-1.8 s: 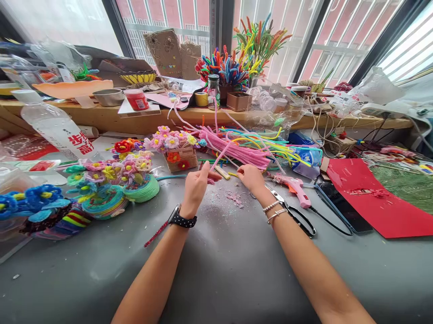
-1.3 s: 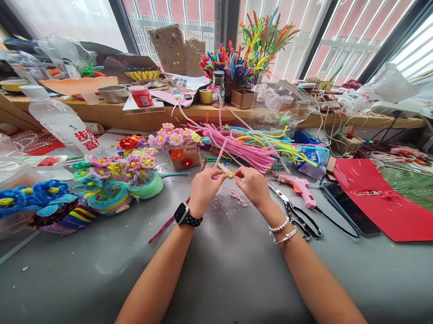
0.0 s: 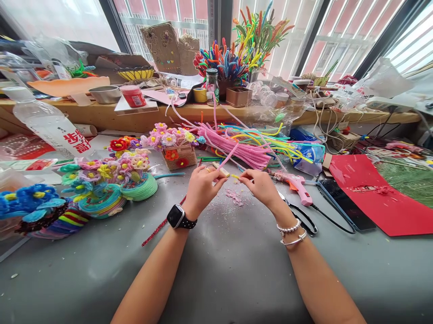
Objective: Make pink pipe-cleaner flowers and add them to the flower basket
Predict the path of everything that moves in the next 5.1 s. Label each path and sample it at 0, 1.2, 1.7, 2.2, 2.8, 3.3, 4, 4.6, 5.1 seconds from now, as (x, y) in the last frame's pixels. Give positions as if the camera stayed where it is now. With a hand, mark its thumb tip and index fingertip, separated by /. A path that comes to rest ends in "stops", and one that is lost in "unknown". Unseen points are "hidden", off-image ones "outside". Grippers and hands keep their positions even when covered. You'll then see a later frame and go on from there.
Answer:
pink pipe-cleaner flower with stem: (223, 165) (225, 166) (227, 166) (228, 166) (230, 167) (232, 169) (230, 170) (221, 159) (222, 160)
left hand: (227, 179)/(225, 182) (230, 180)/(231, 180) (230, 179)/(231, 179) (231, 181)/(231, 183) (232, 182)/(233, 183) (237, 183)/(237, 189) (238, 186)/(235, 189) (227, 176)/(229, 178) (226, 177)/(227, 180)
right hand: (239, 180)/(238, 182) (237, 178)/(234, 179) (236, 175)/(232, 180) (234, 177)/(234, 176) (236, 175)/(241, 183) (237, 173)/(241, 182) (241, 168)/(241, 174) (234, 172)/(234, 177) (234, 175)/(230, 178)

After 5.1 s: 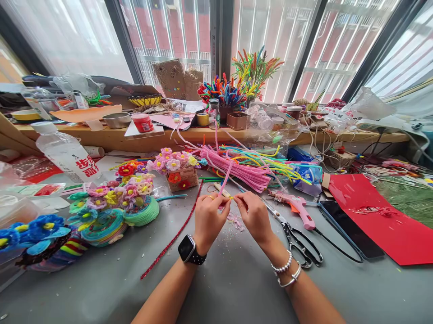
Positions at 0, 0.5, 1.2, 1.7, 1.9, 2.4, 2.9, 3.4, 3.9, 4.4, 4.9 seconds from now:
left hand: (229, 201)/(229, 204) (232, 201)/(235, 199) (232, 199)/(235, 197) (230, 201)/(233, 197) (230, 200)/(233, 199) (230, 200)/(233, 200) (229, 198)/(230, 198) (224, 192)/(228, 198) (231, 198)/(230, 207) (232, 198)/(228, 208) (226, 195)/(223, 205)
right hand: (237, 199)/(233, 201) (236, 198)/(232, 203) (234, 200)/(230, 206) (233, 201)/(230, 210) (232, 202)/(229, 210) (231, 202)/(227, 210) (231, 201)/(227, 211) (235, 200)/(234, 209) (232, 201)/(232, 209) (235, 197)/(239, 210) (233, 201)/(229, 205)

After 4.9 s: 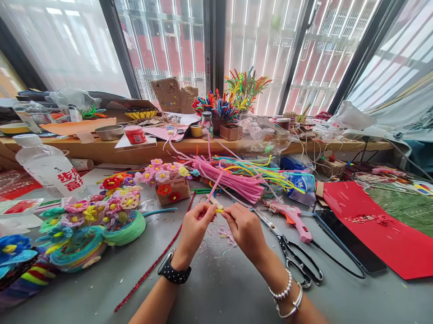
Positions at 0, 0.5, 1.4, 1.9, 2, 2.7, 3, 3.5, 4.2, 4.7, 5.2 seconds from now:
pink pipe-cleaner flower with stem: (212, 192) (214, 193) (207, 192) (201, 189) (198, 187) (201, 189) (207, 190) (211, 192) stops
short yellow pipe-cleaner piece: (219, 211) (223, 211) (217, 204) (212, 199) (210, 197) (211, 201) (213, 205) hidden hidden hidden hidden
large black-handled scissors: (285, 245) (285, 245) (287, 252) (253, 235) (242, 236) (231, 252) (231, 252) (233, 253) stops
left hand: (217, 207)/(214, 218) (217, 206)/(215, 218) (213, 203)/(214, 212) (209, 201)/(210, 209) (205, 200)/(207, 209) (208, 201)/(209, 212) (213, 204)/(214, 213) (217, 206)/(218, 215) (217, 206)/(217, 216) (220, 208)/(221, 218) (220, 207)/(221, 216)
right hand: (225, 213)/(221, 218) (233, 209)/(230, 213) (291, 262)/(297, 262) (255, 254)/(248, 252) (247, 251)/(237, 252) (249, 290)/(233, 280) (247, 292)/(231, 280) (239, 285)/(235, 286) (239, 284)/(239, 281) (250, 276)/(243, 278) (234, 273)/(244, 280)

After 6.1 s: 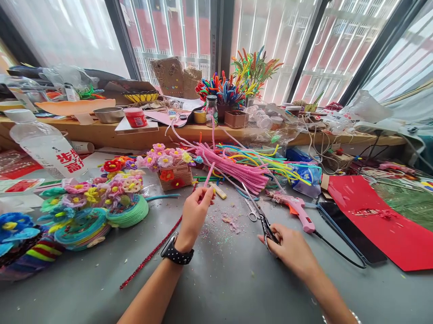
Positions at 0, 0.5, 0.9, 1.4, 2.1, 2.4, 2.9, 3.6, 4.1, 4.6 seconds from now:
pink pipe-cleaner flower with stem: (208, 179) (211, 178) (213, 180) (215, 179) (213, 179) (213, 180) (220, 187) (212, 186) (216, 192) (216, 188)
short yellow pipe-cleaner piece: hidden hidden hidden hidden hidden hidden hidden (238, 197) (236, 197) (226, 199)
large black-handled scissors: (265, 223) (276, 232) stops
left hand: (214, 190)/(214, 198) (216, 190)/(215, 199) (219, 192)/(216, 200) (222, 193)/(217, 200) (220, 192)/(217, 200) (218, 192)/(217, 201) (224, 200)/(225, 207) (218, 195)/(222, 188) (225, 197)/(228, 196) (229, 202)/(231, 200)
right hand: (259, 239)/(273, 245) (303, 228)/(305, 223) (349, 241)/(368, 235) (353, 238)/(375, 227) (353, 241)/(375, 229) (337, 226)/(345, 214) (224, 205)/(220, 202) (237, 200)/(237, 199) (236, 199)/(235, 198) (233, 203)/(225, 201)

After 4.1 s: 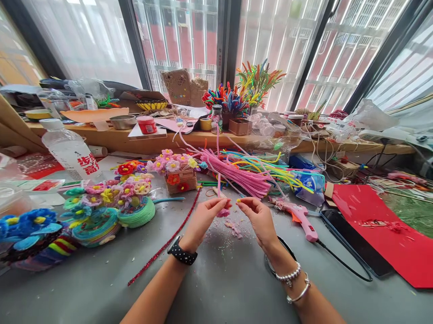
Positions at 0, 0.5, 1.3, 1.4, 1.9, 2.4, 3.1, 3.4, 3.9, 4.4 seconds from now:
pink pipe-cleaner flower with stem: (220, 196) (220, 192) (220, 193) (223, 194) (228, 193) (225, 204) (228, 207) (218, 199) stops
short yellow pipe-cleaner piece: (238, 202) (229, 203) hidden hidden hidden (234, 206) (234, 204) (235, 204) (214, 236) (217, 237)
left hand: (228, 202)/(231, 201) (232, 207)/(233, 205) (232, 209)/(233, 207) (233, 211)/(234, 209) (233, 214)/(237, 211) (226, 203)/(230, 198) (230, 206)/(234, 202) (219, 197)/(223, 192) stops
right hand: (239, 204)/(238, 203) (235, 208)/(228, 206) (233, 209)/(231, 209) (234, 209)/(232, 211) (236, 211)/(233, 213) (238, 208)/(235, 207) (235, 209)/(233, 207) (238, 207)/(236, 206) (217, 236)/(214, 236) (246, 213)/(247, 219)

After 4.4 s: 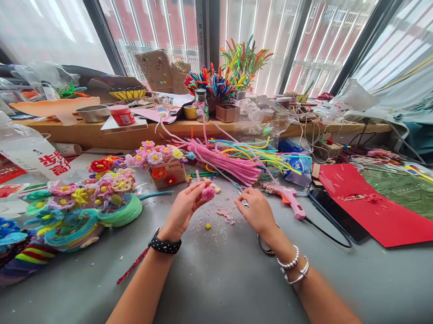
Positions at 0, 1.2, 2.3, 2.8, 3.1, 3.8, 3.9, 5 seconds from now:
pink pipe-cleaner flower with stem: (206, 191) (205, 190) (220, 184) stops
pink hot glue gun: (288, 196) (287, 195) (260, 196) stops
left hand: (208, 186)/(211, 183) (212, 188)/(214, 188) (230, 201)/(231, 199) stops
right hand: (236, 200)/(238, 206) (282, 198)/(295, 210) (266, 203)/(268, 209) stops

